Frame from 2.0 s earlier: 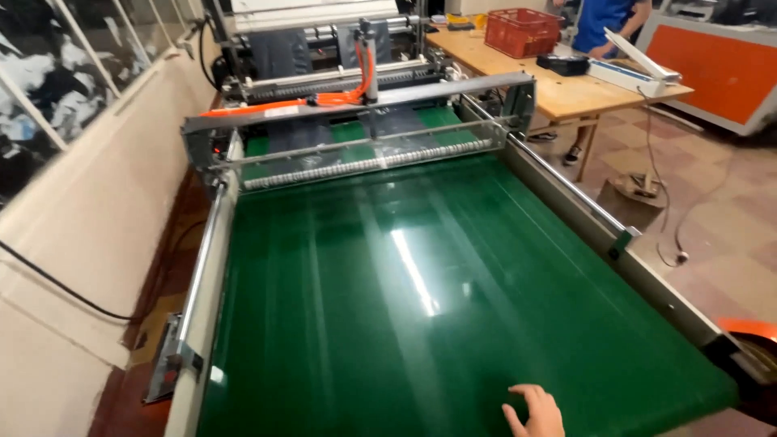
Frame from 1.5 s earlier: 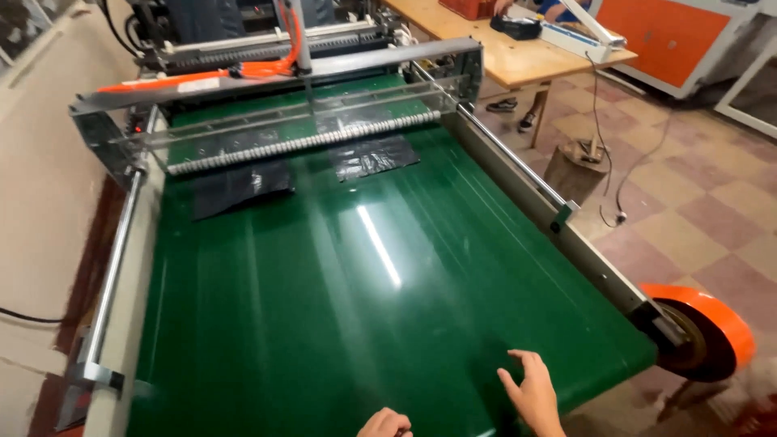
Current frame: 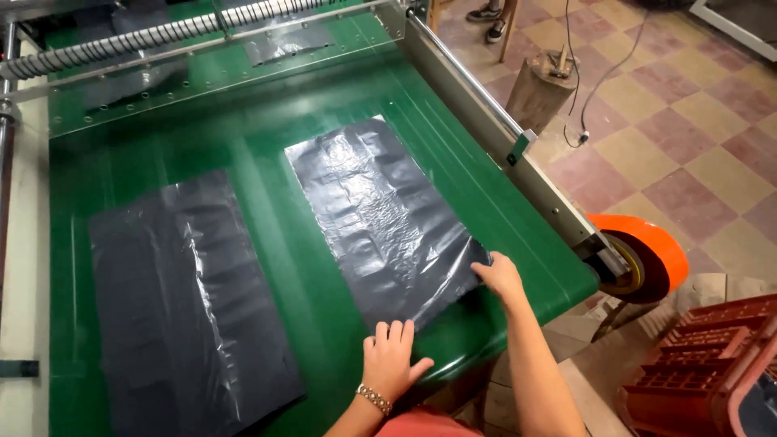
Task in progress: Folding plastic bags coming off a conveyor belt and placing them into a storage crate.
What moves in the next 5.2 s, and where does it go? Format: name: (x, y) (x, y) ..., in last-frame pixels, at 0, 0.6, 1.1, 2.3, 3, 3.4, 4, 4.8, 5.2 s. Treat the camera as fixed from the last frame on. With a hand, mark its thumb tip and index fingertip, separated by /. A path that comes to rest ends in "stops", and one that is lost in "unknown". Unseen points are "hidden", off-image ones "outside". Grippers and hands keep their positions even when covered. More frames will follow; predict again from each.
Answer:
black plastic bag stack: (384, 221) (385, 269) (378, 270) (373, 277) (387, 293) (383, 295) (398, 310) (405, 287) (405, 287)
left hand: (432, 363)/(408, 325) (374, 388)/(370, 383) (315, 249)/(305, 251) (286, 278)/(336, 266) (392, 298)/(382, 267) (372, 337)/(340, 295) (392, 332)/(392, 335) (308, 354)/(275, 341) (313, 405)/(267, 358)
right hand: (475, 267)/(481, 270) (507, 349)/(490, 310) (403, 215)/(412, 210) (446, 279)/(436, 269) (384, 295)/(378, 267) (411, 281)/(424, 244) (416, 354)/(405, 336) (386, 330)/(385, 324) (303, 344)/(294, 334)

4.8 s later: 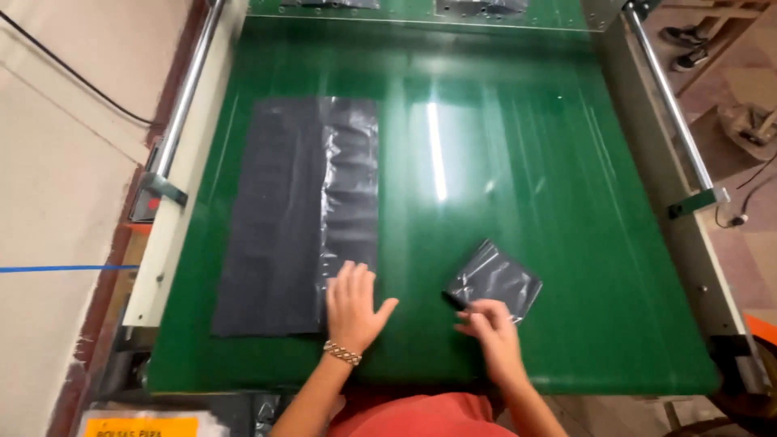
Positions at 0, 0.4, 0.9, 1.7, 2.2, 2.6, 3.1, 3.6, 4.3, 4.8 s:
black plastic bag stack: (303, 212) (304, 214) (307, 218) (339, 236) (350, 216) (350, 223) (338, 235) (337, 234) (342, 243) (363, 259)
left hand: (394, 300)/(370, 275) (380, 345)/(356, 285) (357, 316)/(357, 298) (267, 236)/(262, 228) (286, 155)/(282, 149) (325, 176)/(326, 181) (247, 200)/(270, 207) (335, 235)/(331, 204) (294, 288)/(292, 284) (325, 249)/(307, 255)
right hand: (473, 316)/(473, 310) (392, 289)/(386, 276) (355, 303)/(342, 293) (400, 256)/(400, 248) (393, 158)/(404, 151) (383, 164)/(388, 155) (386, 247)/(378, 242) (317, 236)/(322, 204) (315, 302)/(303, 269) (372, 275)/(369, 272)

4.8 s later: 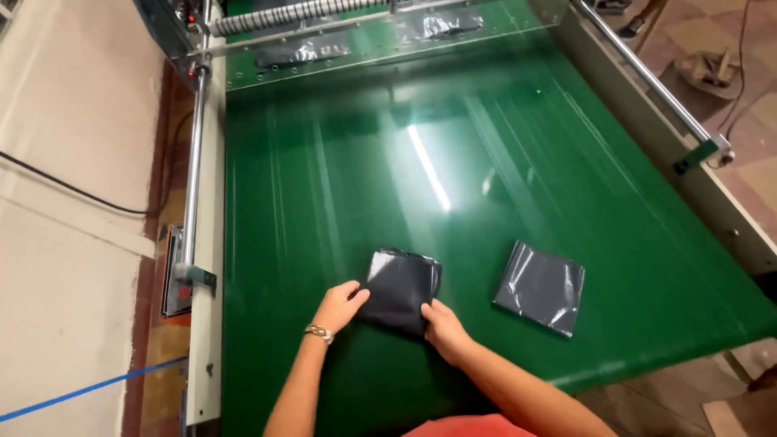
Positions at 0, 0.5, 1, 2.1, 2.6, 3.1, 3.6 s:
black plastic bag stack: (540, 288) (540, 288) (532, 278) (526, 335) (539, 383) outside outside
black plastic bag stack: (401, 291) (406, 288) (543, 275) (547, 336) (559, 389) outside outside
left hand: (367, 292)/(351, 302) (385, 278)/(374, 277) (514, 262)/(498, 261) (533, 318)/(536, 308) (512, 392)/(514, 380) unknown
right hand: (419, 305)/(414, 303) (419, 301)/(417, 296) (573, 279)/(607, 258) (552, 332)/(534, 312) (600, 392)/(594, 381) outside outside

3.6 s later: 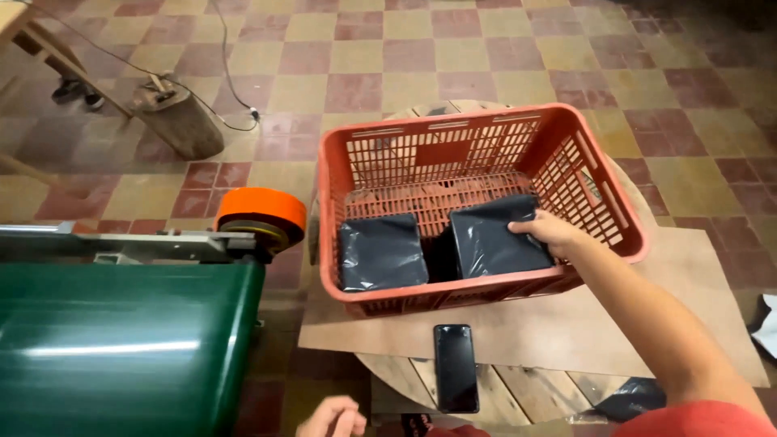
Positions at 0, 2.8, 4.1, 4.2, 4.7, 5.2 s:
left hand: (352, 411)/(358, 405) outside outside outside outside outside
right hand: (505, 229)/(508, 221) outside outside outside outside outside

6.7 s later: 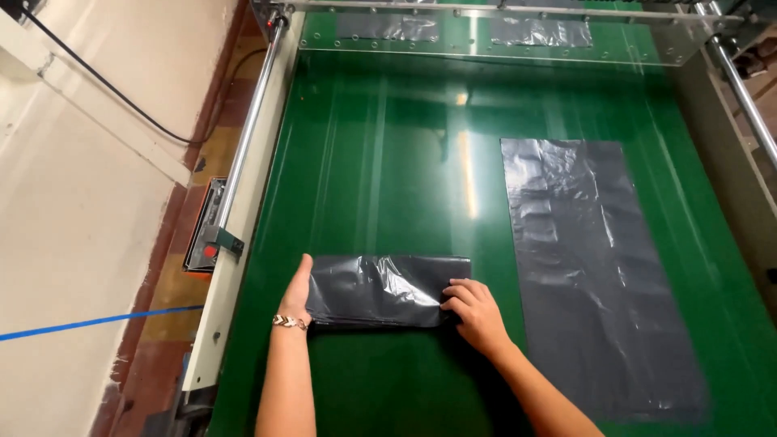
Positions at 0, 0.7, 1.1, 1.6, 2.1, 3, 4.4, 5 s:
black plastic bag stack: (388, 291) (390, 294) (401, 307) (411, 321) (385, 332) stops
black plastic bag stack: (591, 267) (591, 267) (591, 267) (591, 267) (591, 267) (592, 271) (531, 294) (546, 290)
left hand: (295, 262)/(314, 269) (390, 318)/(372, 274) (359, 366)/(354, 363) (381, 316)/(364, 326) (370, 332)/(357, 313) (595, 423)/(586, 391) (515, 253)/(506, 230) (551, 278)/(551, 277)
right hand: (460, 314)/(445, 308) (413, 300)/(430, 256) (385, 375)/(370, 347) (431, 341)/(432, 345) (619, 393)/(619, 379) (722, 367)/(740, 338) (598, 263)/(628, 253) (624, 254)/(632, 246)

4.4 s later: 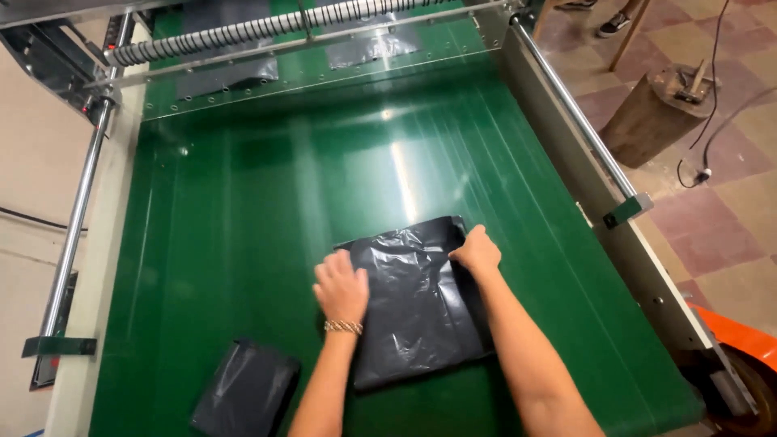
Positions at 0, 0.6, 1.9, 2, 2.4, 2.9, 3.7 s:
black plastic bag stack: (246, 391) (246, 391) (246, 391) (246, 391) (246, 391) (246, 391) (282, 380)
black plastic bag stack: (413, 301) (417, 296) (423, 337) (426, 337) (449, 361) (463, 338) (284, 371)
left hand: (362, 273)/(344, 254) (390, 290)/(397, 288) (397, 396)/(375, 344) (385, 398)/(381, 375) (440, 412)/(421, 411) (428, 330)/(418, 335) (212, 394)/(200, 396)
right hand: (449, 259)/(475, 240) (447, 249)/(454, 239) (458, 326)/(474, 287) (444, 350)/(444, 309) (442, 428)/(424, 413) (487, 364)/(482, 360) (291, 415)/(295, 398)

